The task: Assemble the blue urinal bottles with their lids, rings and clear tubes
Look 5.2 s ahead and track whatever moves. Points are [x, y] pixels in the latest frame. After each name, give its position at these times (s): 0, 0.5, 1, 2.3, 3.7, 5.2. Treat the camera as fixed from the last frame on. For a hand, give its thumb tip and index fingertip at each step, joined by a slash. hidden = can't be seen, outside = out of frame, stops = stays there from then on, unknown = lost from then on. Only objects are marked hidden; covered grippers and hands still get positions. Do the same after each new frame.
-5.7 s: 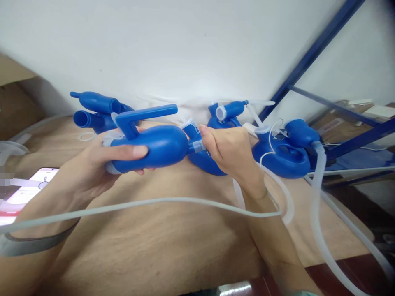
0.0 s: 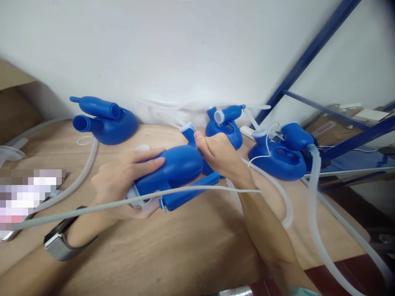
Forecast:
blue receiver cup with handle and clear lid: [169, 170] [162, 158] hidden [126, 130] [134, 135] [137, 137]
long clear tube: [241, 210] [288, 222] [288, 222] [233, 231] stops
left hand: [159, 199]/[156, 164] [172, 162]/[152, 153] unknown
right hand: [195, 135]/[198, 155] [191, 136]/[193, 149] [193, 140]/[191, 145] [181, 132]/[173, 135] [185, 133]/[182, 149] [185, 135]/[182, 151]

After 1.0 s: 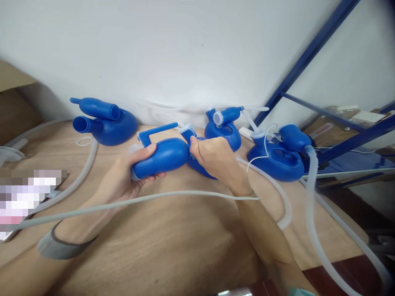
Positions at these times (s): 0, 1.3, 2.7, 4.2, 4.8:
blue receiver cup with handle and clear lid: hidden [125, 132] [133, 136] [136, 138] [137, 137]
long clear tube: [284, 222] [230, 232] stops
right hand: [191, 142]/[189, 146] [180, 133]/[171, 136] [183, 135]/[181, 150] [183, 136]/[180, 152] [185, 133]/[179, 148]

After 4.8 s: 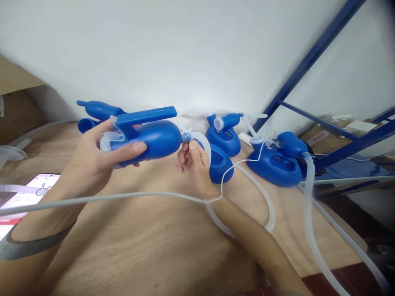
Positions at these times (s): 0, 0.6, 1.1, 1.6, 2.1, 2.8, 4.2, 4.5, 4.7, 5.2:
blue receiver cup with handle and clear lid: hidden hidden [117, 145] hidden [139, 161] [177, 148] [151, 142] stops
long clear tube: [231, 233] [233, 234] [237, 238] [236, 240] [235, 240] [246, 252] [236, 242] stops
small metal spring clip: [188, 139] [182, 137] [173, 150] [167, 158] [168, 164] hidden hidden hidden hidden hidden
blue urinal bottle: [94, 123] [94, 123] [94, 123] [94, 123] [94, 123] [94, 123] [74, 133] [79, 138] [88, 142] [89, 187]
blue receiver cup with handle: [100, 109] [100, 109] [100, 109] [100, 109] [100, 109] [100, 109] [90, 112] [95, 114] [106, 119] [124, 146]
white plastic ring: hidden hidden hidden hidden hidden [140, 157] [107, 138] [117, 139] [117, 146] [117, 161]
clear round lid with strap: hidden hidden hidden hidden hidden [131, 160] [131, 160] [131, 160] [131, 160] [125, 195]
left hand: [149, 146]/[142, 130] [141, 138]/[134, 126] [124, 151]/[115, 127] [130, 152]/[126, 136] [143, 161]/[143, 148] [145, 160]/[145, 162] [107, 134]/[107, 136] [115, 136]/[117, 137] [117, 143]/[117, 144] [120, 152]/[118, 152]
right hand: [190, 138]/[183, 152] [182, 138]/[174, 146] [183, 144]/[180, 150] [171, 154]/[174, 167] [171, 160]/[174, 165] [196, 155]/[196, 154] [134, 157]/[136, 138] [148, 163]/[147, 144] [158, 161]/[160, 142] [153, 163]/[158, 133]

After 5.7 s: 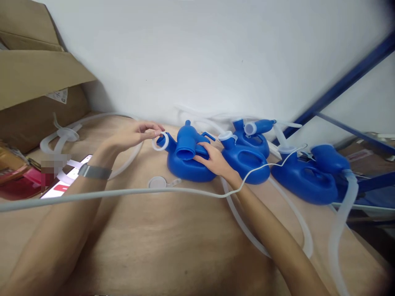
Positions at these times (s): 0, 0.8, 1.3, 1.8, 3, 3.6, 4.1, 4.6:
left hand: [163, 134]/[161, 137] [169, 135]/[171, 137] [174, 138]/[173, 133] [169, 145]/[171, 135] [167, 144]/[168, 136] [168, 145]/[169, 137] [170, 146]/[170, 139] [171, 144]/[168, 139]

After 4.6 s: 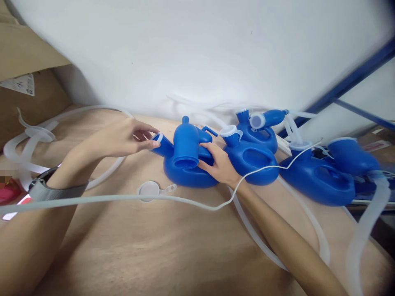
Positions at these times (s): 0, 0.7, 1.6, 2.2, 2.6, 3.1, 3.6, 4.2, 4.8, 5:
blue urinal bottle: [190, 171] [191, 171] [191, 172] [192, 175] [188, 179] [190, 179] [191, 179] [198, 183] [206, 186] [205, 186]
white plastic ring: [108, 129] [108, 129] [108, 129] [108, 129] [108, 129] [110, 129] [119, 129] hidden hidden hidden
left hand: [162, 144]/[159, 138] [165, 139]/[158, 138] [161, 131]/[154, 141] [157, 137]/[160, 137] [167, 140]/[166, 141] [123, 133]/[117, 140] [128, 135]/[125, 131] [184, 147]/[179, 130] [177, 148]/[188, 129] [177, 146]/[189, 127]
right hand: [194, 160]/[195, 147] [193, 160]/[194, 146] [195, 158]/[194, 146] [197, 155]/[195, 146] [199, 156]/[196, 147] [199, 156]/[196, 148] [199, 156]/[198, 140] [199, 157]/[195, 139] [200, 158]/[193, 145] [200, 157]/[195, 145]

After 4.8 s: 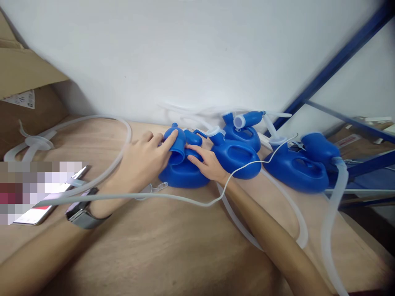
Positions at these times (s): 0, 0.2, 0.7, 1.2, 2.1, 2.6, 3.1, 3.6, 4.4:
blue receiver cup with handle: [176, 145] [176, 143] [179, 145] [176, 150] [203, 146] [203, 150] [207, 149] [210, 151] [211, 154]
white plastic ring: hidden hidden hidden hidden [169, 129] [189, 130] [189, 140] [191, 142] [196, 145]
left hand: [165, 147]/[175, 131] [165, 145]/[175, 129] [163, 149]/[174, 134] [162, 137]/[178, 135] [175, 114]/[182, 118] [186, 127]/[195, 116] [194, 137]/[192, 122] [194, 153]/[197, 133] [194, 155]/[201, 131]

